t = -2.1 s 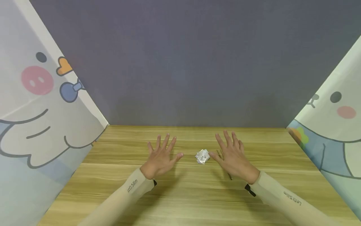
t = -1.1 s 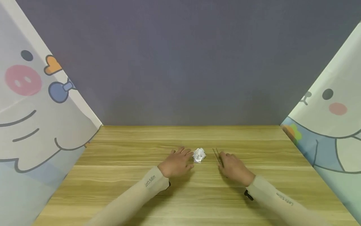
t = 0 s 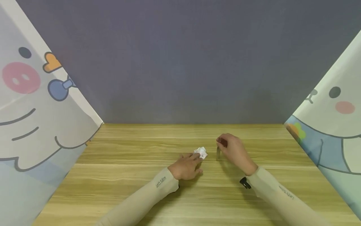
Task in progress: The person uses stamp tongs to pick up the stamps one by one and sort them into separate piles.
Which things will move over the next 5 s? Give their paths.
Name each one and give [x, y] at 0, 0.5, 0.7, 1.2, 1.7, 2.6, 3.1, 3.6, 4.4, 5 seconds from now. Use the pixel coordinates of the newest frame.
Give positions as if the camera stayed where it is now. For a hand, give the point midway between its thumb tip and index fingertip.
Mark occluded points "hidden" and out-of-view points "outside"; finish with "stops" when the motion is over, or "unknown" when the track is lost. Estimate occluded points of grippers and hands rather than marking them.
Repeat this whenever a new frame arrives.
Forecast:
metal stamp tongs: [218, 150] [215, 143] [213, 142] [211, 142] [223, 134] [231, 134] [217, 142] [212, 144] [215, 138] [225, 133]
small white stamp: hidden hidden hidden [202, 152] [210, 146] [220, 149] stops
small white stamp: hidden hidden hidden hidden hidden hidden hidden [203, 154] [204, 148] [211, 144]
right hand: [218, 146] [213, 146] [210, 144] [209, 143] [221, 136] [229, 136] [215, 145] [209, 147] [213, 141] [223, 136]

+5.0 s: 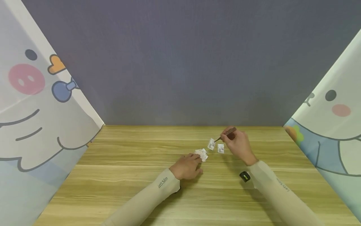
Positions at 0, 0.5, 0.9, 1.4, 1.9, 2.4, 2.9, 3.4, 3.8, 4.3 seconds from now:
metal stamp tongs: [225, 134] [233, 136] [233, 138] [227, 136] [213, 140] [211, 140] [210, 141] [211, 138] [214, 135] [207, 134]
small white stamp: [212, 144] [221, 146] stops
small white stamp: hidden hidden hidden hidden hidden hidden [202, 153] [202, 151] [203, 146] [196, 146]
right hand: [223, 137] [232, 137] [233, 139] [225, 139] [211, 142] [208, 143] [206, 144] [208, 141] [211, 137] [204, 137]

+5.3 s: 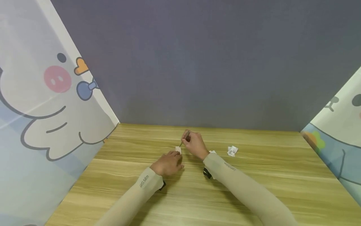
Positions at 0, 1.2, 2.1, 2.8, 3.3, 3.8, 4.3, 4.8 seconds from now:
metal stamp tongs: [185, 139] [207, 137] [222, 145] [225, 143] [222, 138] [209, 136] [192, 138] [186, 139]
small white stamp: hidden hidden hidden [214, 154] [211, 150] [198, 148] [183, 150] [179, 151]
left hand: [182, 163] [190, 163] [210, 170] [211, 171] [206, 167] [191, 163] [178, 159] [181, 163]
right hand: [182, 142] [205, 139] [220, 148] [223, 145] [220, 141] [206, 138] [189, 140] [184, 141]

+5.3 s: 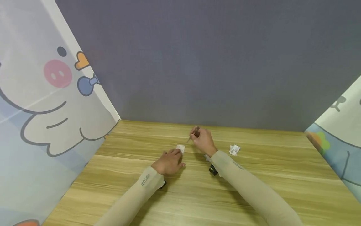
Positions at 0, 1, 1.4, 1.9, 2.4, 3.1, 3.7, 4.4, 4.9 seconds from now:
metal stamp tongs: [193, 135] [223, 143] [222, 143] [221, 143] [225, 139] [208, 136] [188, 137] [196, 136] [220, 138]
small white stamp: hidden hidden [211, 155] [211, 155] [212, 150] [196, 147] [180, 149] stops
left hand: [183, 161] [208, 169] [208, 170] [209, 170] [208, 170] [189, 161] [181, 162] [182, 162] [200, 163]
right hand: [190, 137] [221, 145] [220, 146] [219, 146] [223, 141] [204, 138] [185, 139] [194, 138] [218, 140]

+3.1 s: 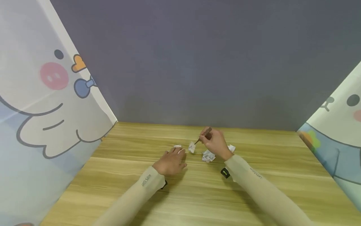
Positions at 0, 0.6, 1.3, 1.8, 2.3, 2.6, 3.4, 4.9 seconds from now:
metal stamp tongs: [203, 136] [184, 138] [192, 136] [215, 139] [222, 143] [221, 143] [235, 137] [239, 137]
small white stamp: [192, 148] [176, 150] stops
small white stamp: hidden hidden hidden hidden hidden [212, 153] [224, 147] [232, 148]
left hand: [186, 161] [178, 162] [178, 162] [196, 163] [207, 169] [207, 169] [211, 167] [223, 160]
right hand: [200, 139] [181, 140] [190, 138] [214, 140] [220, 146] [219, 146] [234, 139] [238, 139]

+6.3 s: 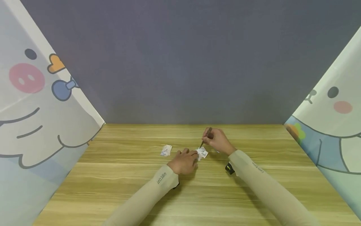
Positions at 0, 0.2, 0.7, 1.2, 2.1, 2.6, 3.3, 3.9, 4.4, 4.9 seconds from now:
metal stamp tongs: [205, 138] [207, 136] [206, 133] [221, 131] [233, 135] [225, 136] [209, 140] [207, 139] [209, 134] [192, 132]
small white stamp: [202, 152] [202, 151] [200, 147] [214, 144] [224, 146] [222, 148] stops
small white stamp: hidden hidden hidden hidden hidden hidden [199, 153] [199, 152] [199, 147] [182, 146]
left hand: [199, 164] [199, 164] [193, 161] [207, 158] [223, 160] [213, 158] [193, 164] [194, 164] [193, 163] [175, 155]
right hand: [203, 141] [205, 139] [204, 135] [219, 133] [232, 137] [223, 138] [207, 143] [205, 142] [206, 136] [189, 135]

